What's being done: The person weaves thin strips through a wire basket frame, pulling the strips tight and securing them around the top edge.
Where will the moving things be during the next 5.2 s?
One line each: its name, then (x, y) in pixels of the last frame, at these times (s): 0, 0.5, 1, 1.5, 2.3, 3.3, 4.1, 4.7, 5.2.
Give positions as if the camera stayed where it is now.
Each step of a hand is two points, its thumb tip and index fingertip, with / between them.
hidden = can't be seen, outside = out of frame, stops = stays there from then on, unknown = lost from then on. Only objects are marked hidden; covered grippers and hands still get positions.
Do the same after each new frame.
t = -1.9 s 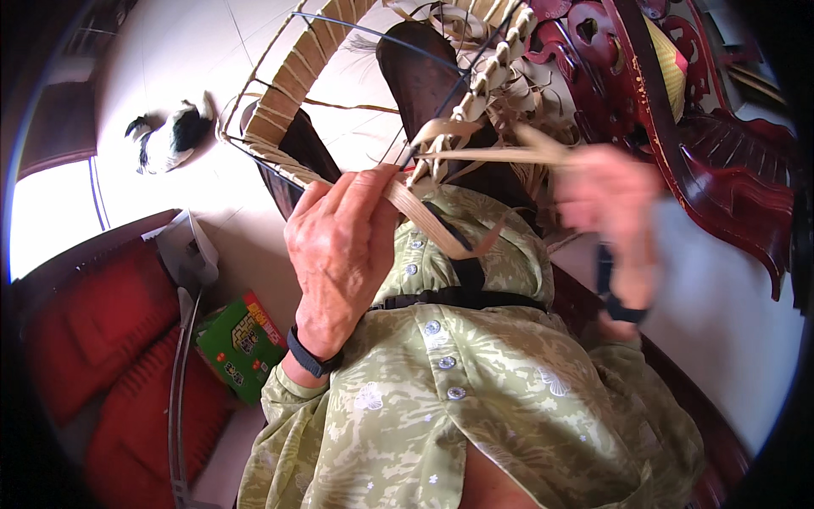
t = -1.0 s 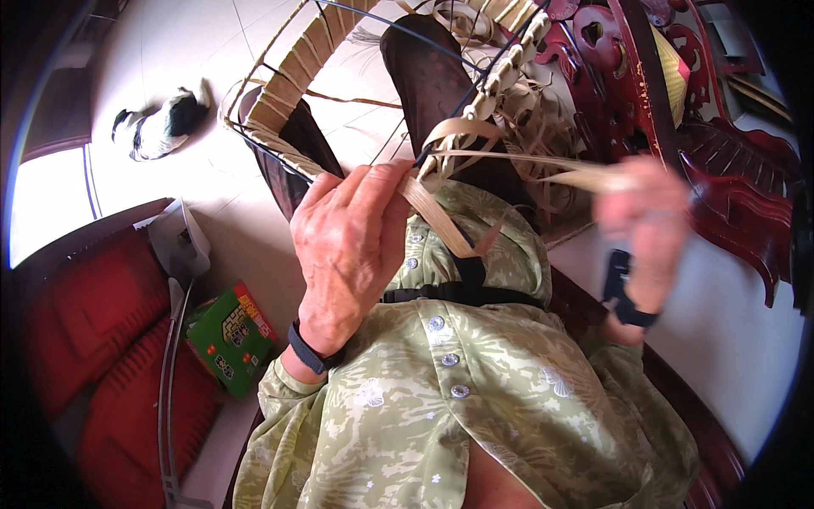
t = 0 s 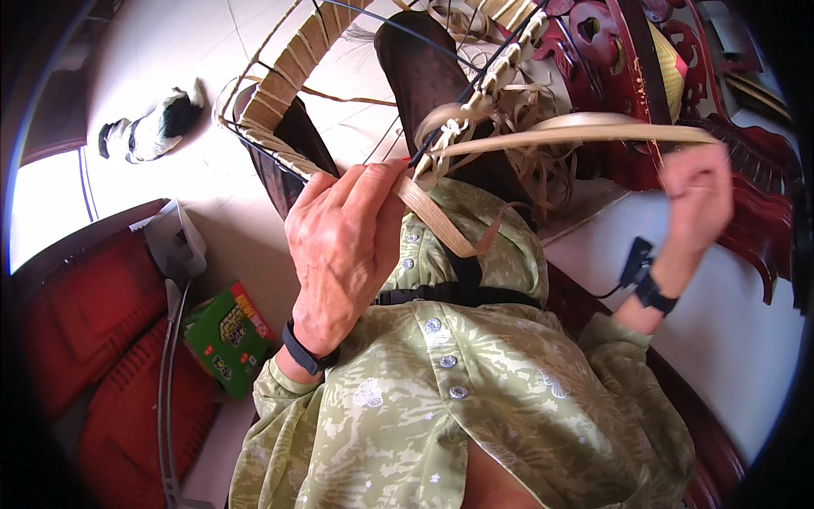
wire basket frame with woven rim: (379, 76) (374, 74) (350, 74) (367, 62) (387, 106) (374, 115) (392, 131) (423, 143) (404, 138)
long flat tan weaving strip: (521, 139) (528, 150) (428, 223) (444, 222) (404, 165) (359, 194) (366, 73) (311, 47) (287, 65)
left hand: (395, 191)/(404, 163) (391, 194)/(397, 169) (368, 188)/(374, 163) (380, 174)/(383, 151) (429, 225)/(410, 205) (257, 104)/(263, 85) (287, 100)/(295, 77) (326, 137)/(317, 117) (303, 140)/(278, 106)
right hand: (714, 156)/(691, 176) (784, 206)/(783, 191) (456, 176)/(469, 156) (789, 258)/(788, 242) (400, 133)/(399, 137) (330, 169)/(349, 178) (308, 93)/(333, 104) (258, 67)/(283, 74) (242, 80)/(268, 76)

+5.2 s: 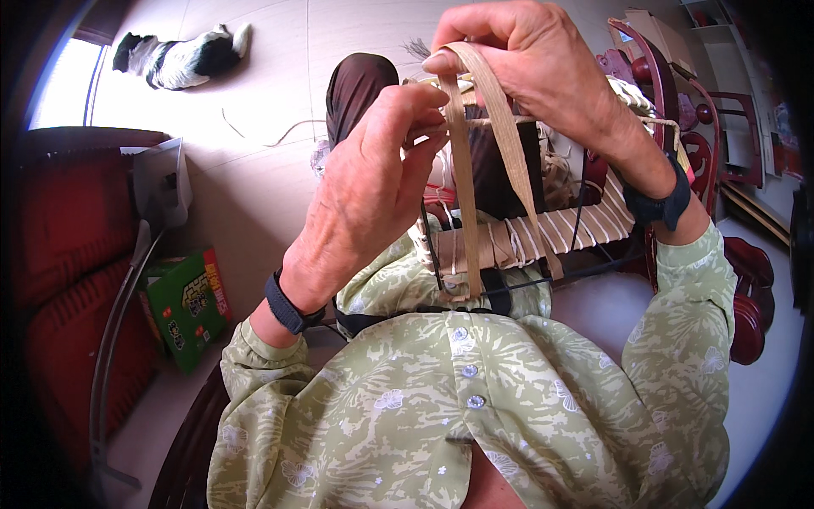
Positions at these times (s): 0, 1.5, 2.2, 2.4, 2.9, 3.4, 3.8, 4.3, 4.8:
wire basket frame with woven rim: (534, 185) (516, 181) (521, 158) (523, 156) (514, 146) (508, 151) (513, 152) (510, 140) (511, 145)
long flat tan weaving strip: (483, 76) (435, 206) (440, 196) (438, 203) (410, 189) (429, 180) (430, 186) (424, 184) (435, 185)
left hand: (431, 141)/(438, 100) (394, 104)/(406, 96) (376, 118)/(392, 109) (378, 115)/(390, 103) (381, 98)/(389, 90) (399, 111)/(401, 106) (404, 109)/(411, 104) (392, 126)/(409, 109) (410, 138)/(430, 102)
right hand: (439, 59)/(450, 71) (532, 267)/(544, 243) outside (649, 65)/(624, 39) (492, 279)/(480, 273) (478, 274)/(471, 249) (460, 264)/(455, 227) (516, 192)/(487, 163) (446, 190)/(420, 141)

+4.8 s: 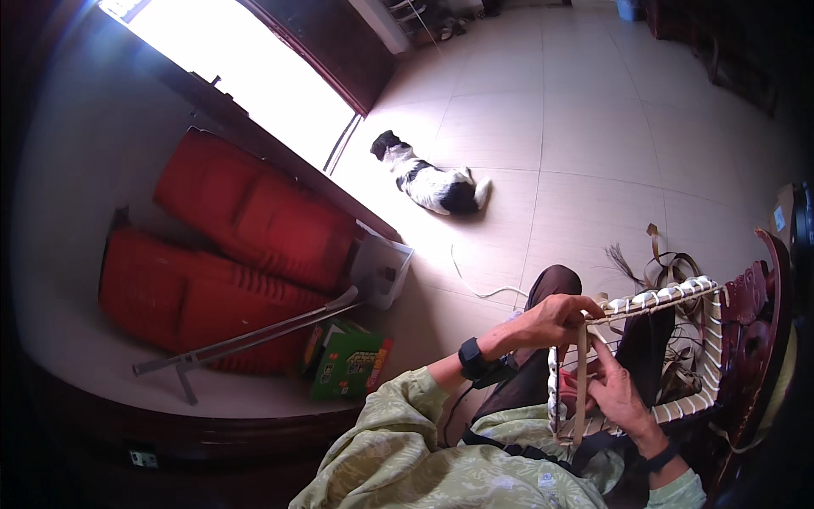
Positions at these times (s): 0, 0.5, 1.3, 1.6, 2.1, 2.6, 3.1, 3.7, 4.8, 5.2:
wire basket frame with woven rim: (639, 359) (640, 359) (641, 364) (636, 365) (625, 365) (625, 369) (625, 376) (624, 377) (631, 374) (641, 349)
long flat tan weaving strip: (581, 375) (580, 374) (580, 376) (581, 373) (584, 372) (584, 376) (586, 377) (585, 378) (589, 381) (598, 369)
left hand: (578, 339)/(599, 316) (579, 336)/(604, 315) (572, 333)/(599, 308) (580, 322)/(591, 298) (557, 401)/(572, 392) (576, 394)/(581, 392) (580, 396)/(584, 399) (582, 398)/(588, 401) (571, 452)/(598, 433) (582, 438)/(607, 418)
right hand: (587, 381)/(585, 342) (574, 375)/(580, 337) (600, 385)/(602, 377) (597, 393)/(596, 391) (577, 424)/(575, 418) (577, 423)/(580, 421) (586, 465)/(585, 457) (576, 437)/(568, 425) (574, 464)/(586, 468) (582, 451)/(601, 462)

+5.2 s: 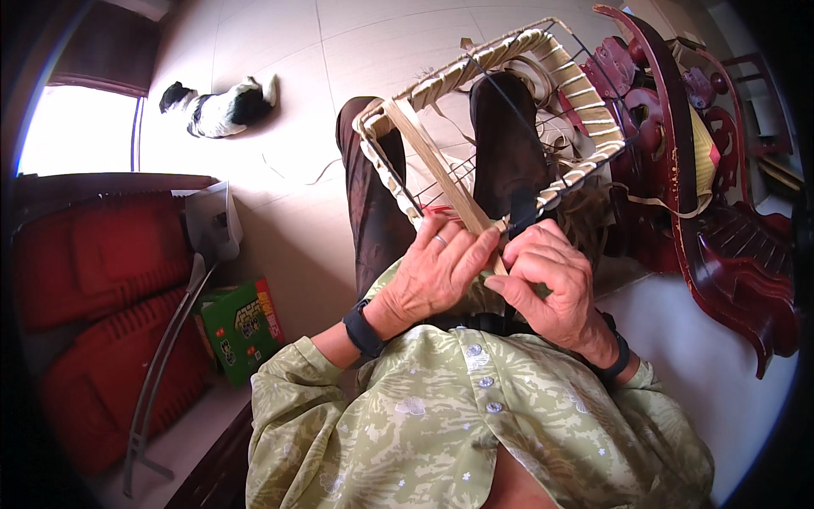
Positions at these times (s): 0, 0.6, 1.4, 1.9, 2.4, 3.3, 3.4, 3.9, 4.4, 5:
wire basket frame with woven rim: (490, 127) (486, 138) (483, 150) (490, 140) (499, 138) (496, 143) (498, 143) (490, 147) (499, 145) (498, 143)
long flat tan weaving strip: (443, 172) (501, 265) (487, 302) (487, 308) (483, 299) (481, 307) (475, 311) (482, 306) stops
left hand: (482, 264)/(496, 226) (489, 237)/(490, 222) (477, 245)/(479, 233) (481, 247)/(481, 233) (477, 245)/(480, 231) stops
right hand: (487, 282)/(524, 284) (525, 319)/(542, 312) (532, 243)/(547, 235) (648, 266)/(652, 275) (517, 238)/(524, 235) (698, 261)/(685, 262) (719, 276)/(718, 279) (643, 255)/(631, 268) (510, 242)/(524, 235) (679, 257)/(683, 252)

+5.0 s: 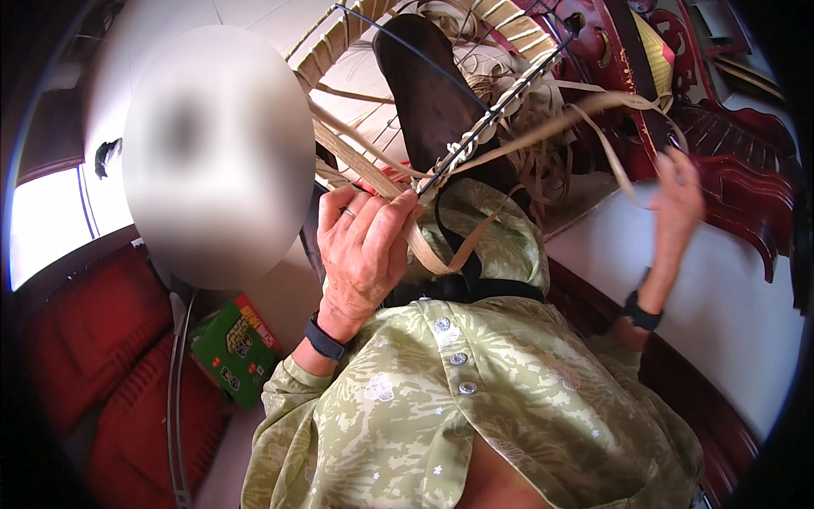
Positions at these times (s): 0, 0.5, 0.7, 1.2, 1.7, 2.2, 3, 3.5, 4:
right hand: (657, 167)/(660, 161) (456, 186)/(472, 154) (430, 187)/(426, 161) (459, 187)/(466, 166) (632, 168)/(624, 173) (454, 210)/(462, 198) (684, 174)/(674, 195) (461, 205)/(474, 193) (541, 168)/(546, 153)

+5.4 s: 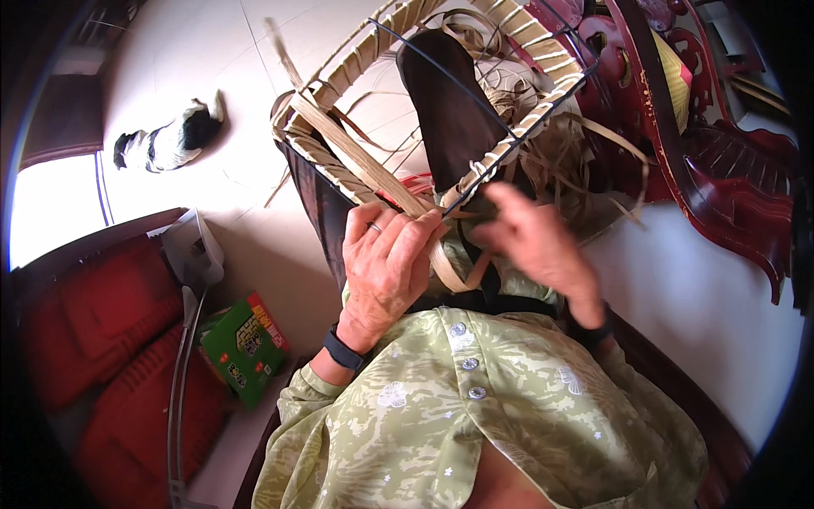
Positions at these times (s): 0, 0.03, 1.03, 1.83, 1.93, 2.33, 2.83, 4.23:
wire basket frame with woven rim: (430, 102) (432, 103) (418, 121) (419, 127) (420, 127) (427, 120) (432, 124) (439, 134)
long flat tan weaving strip: (454, 280) (455, 281) (441, 256) (433, 256) (428, 255) (424, 225) (403, 234) (452, 243)
left hand: (440, 227)/(436, 214) (439, 227)/(435, 215) (431, 228)/(428, 214) (412, 243)/(404, 228) (405, 241)/(395, 226) (399, 220)/(391, 214) (377, 209)/(375, 197) (388, 203)/(377, 190)
right hand: (514, 216)/(523, 195) (470, 235)/(478, 214) (448, 287)/(460, 283) (472, 220)/(455, 226) (466, 217)/(448, 221) (450, 225)/(421, 207) (439, 228)/(401, 202) (477, 262)/(490, 250)

